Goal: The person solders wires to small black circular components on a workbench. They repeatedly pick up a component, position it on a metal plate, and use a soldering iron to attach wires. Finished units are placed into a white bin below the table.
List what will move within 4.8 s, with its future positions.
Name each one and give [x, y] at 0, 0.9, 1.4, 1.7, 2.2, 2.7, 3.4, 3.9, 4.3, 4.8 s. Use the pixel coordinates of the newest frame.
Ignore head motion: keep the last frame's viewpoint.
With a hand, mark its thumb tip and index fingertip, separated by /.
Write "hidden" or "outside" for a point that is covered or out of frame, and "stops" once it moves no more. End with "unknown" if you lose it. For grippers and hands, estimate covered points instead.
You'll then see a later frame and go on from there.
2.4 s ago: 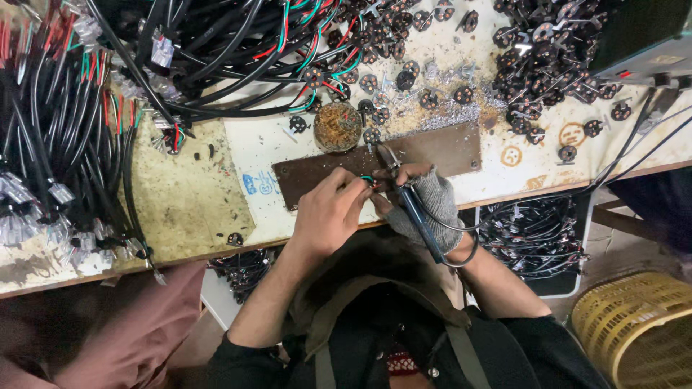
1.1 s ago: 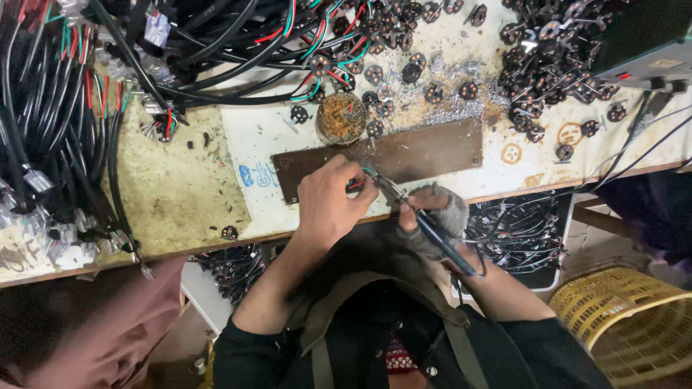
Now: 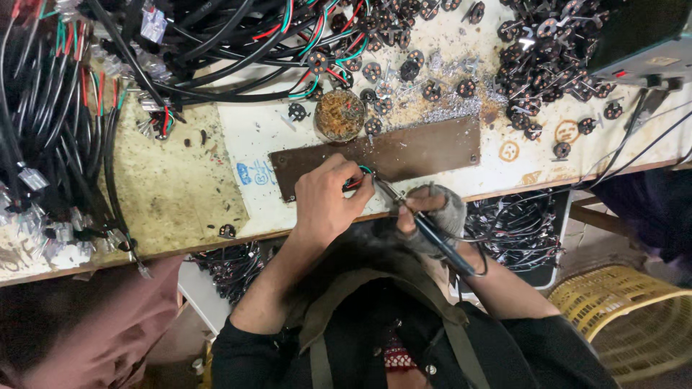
soldering iron with blue handle: [424, 225] [484, 145] [416, 192] [465, 144] [425, 185] [424, 187] [447, 192] [442, 193] [438, 198] [438, 209]
black cable with red and green wires: [355, 182] [353, 183] [354, 183] [353, 185] [356, 181] [259, 97] hidden hidden hidden hidden
small black round component: [431, 92] [433, 95] [434, 144] [427, 142] [402, 155] [381, 167] stops
left hand: [370, 178]/[359, 184] [369, 180]/[356, 185] [370, 178]/[356, 184] [368, 180]/[354, 186] [370, 179]/[356, 185] [228, 170]/[205, 144] [342, 224]/[339, 213] [370, 209]/[372, 213] [373, 197]/[373, 196] [378, 209]/[378, 210]
right hand: [402, 209]/[408, 213] [441, 113]/[471, 87] [418, 174]/[408, 153] [434, 122]/[448, 82] [384, 177]/[415, 159] [379, 175]/[410, 162] [407, 174]/[435, 159] [404, 179]/[430, 165] [389, 196]/[423, 168] [387, 210]/[425, 181]

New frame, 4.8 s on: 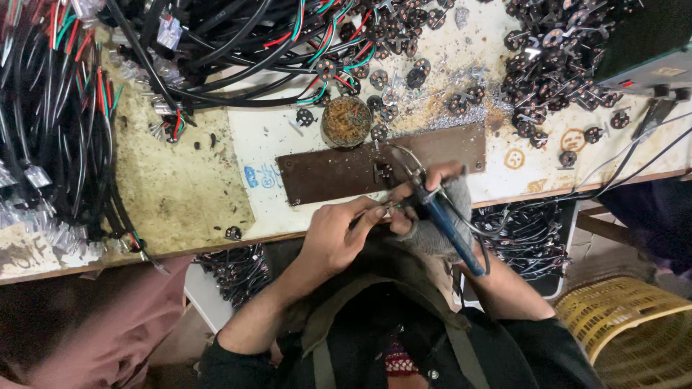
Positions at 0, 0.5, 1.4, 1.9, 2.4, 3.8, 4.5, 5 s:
soldering iron with blue handle: [439, 214] [439, 205] [423, 236] [440, 227] [425, 237] [430, 196] [431, 202] [433, 194]
black cable with red and green wires: [370, 214] [346, 191] [358, 186] [361, 187] [361, 186] [365, 184] [363, 189] [332, 172]
left hand: [380, 213]/[380, 214] [356, 178]/[349, 177] [374, 188]/[365, 183] [376, 187]/[365, 184] [377, 186]/[368, 181] [380, 187]/[364, 180] [376, 185]/[372, 178] [344, 155]/[339, 164]
right hand: [389, 214]/[427, 186] [392, 187]/[428, 174] [404, 213]/[414, 203] [404, 206]/[413, 201] [406, 223]/[414, 215] [390, 183]/[411, 168] [392, 183]/[419, 175] [390, 179]/[424, 170]

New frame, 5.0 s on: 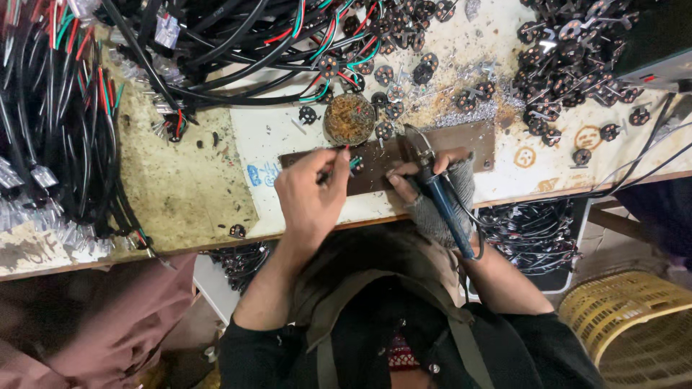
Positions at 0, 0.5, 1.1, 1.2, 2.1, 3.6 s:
soldering iron with blue handle: [438, 193] [412, 209] [422, 206] [422, 203] [423, 232] [446, 222]
black cable with red and green wires: [335, 171] [369, 190] [369, 183] [370, 179] [364, 184] [366, 185]
left hand: [347, 154]/[342, 162] [374, 185]/[370, 183] [372, 188]/[364, 189] [375, 187]/[367, 188] [375, 183]/[363, 183] [376, 182]/[363, 181]
right hand: [394, 177]/[429, 169] [409, 180]/[418, 175] [385, 191]/[413, 171] [385, 190]/[413, 171] [409, 195]/[420, 201] [412, 205]/[422, 204]

